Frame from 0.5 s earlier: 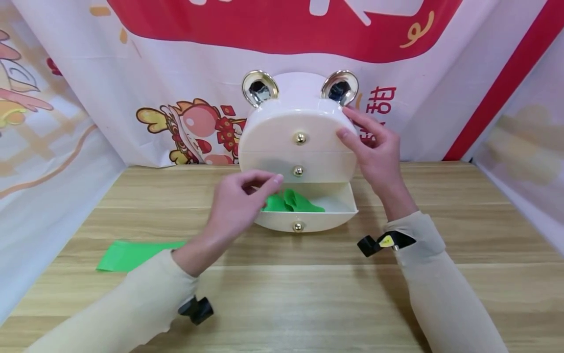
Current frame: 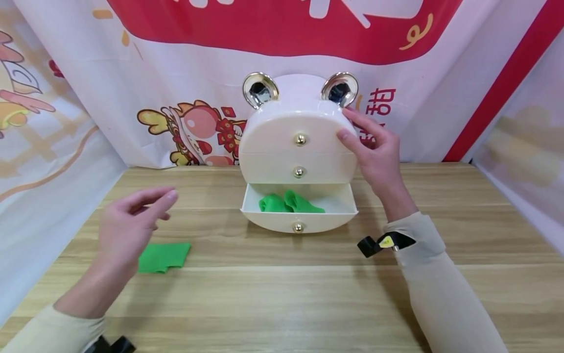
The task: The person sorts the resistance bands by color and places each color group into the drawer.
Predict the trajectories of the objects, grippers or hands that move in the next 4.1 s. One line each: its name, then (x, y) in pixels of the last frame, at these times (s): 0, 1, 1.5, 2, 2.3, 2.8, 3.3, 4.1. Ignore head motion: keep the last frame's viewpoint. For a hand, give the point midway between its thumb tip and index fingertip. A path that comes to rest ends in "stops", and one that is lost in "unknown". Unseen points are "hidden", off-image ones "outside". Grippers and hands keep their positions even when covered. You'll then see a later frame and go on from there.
green resistance band: (150, 258) (146, 257) (147, 256) (148, 249) (147, 238) (154, 211) (185, 187) hidden
left hand: (173, 191) (115, 236) (119, 236) (120, 223) (120, 207) (134, 180) (169, 155) unknown

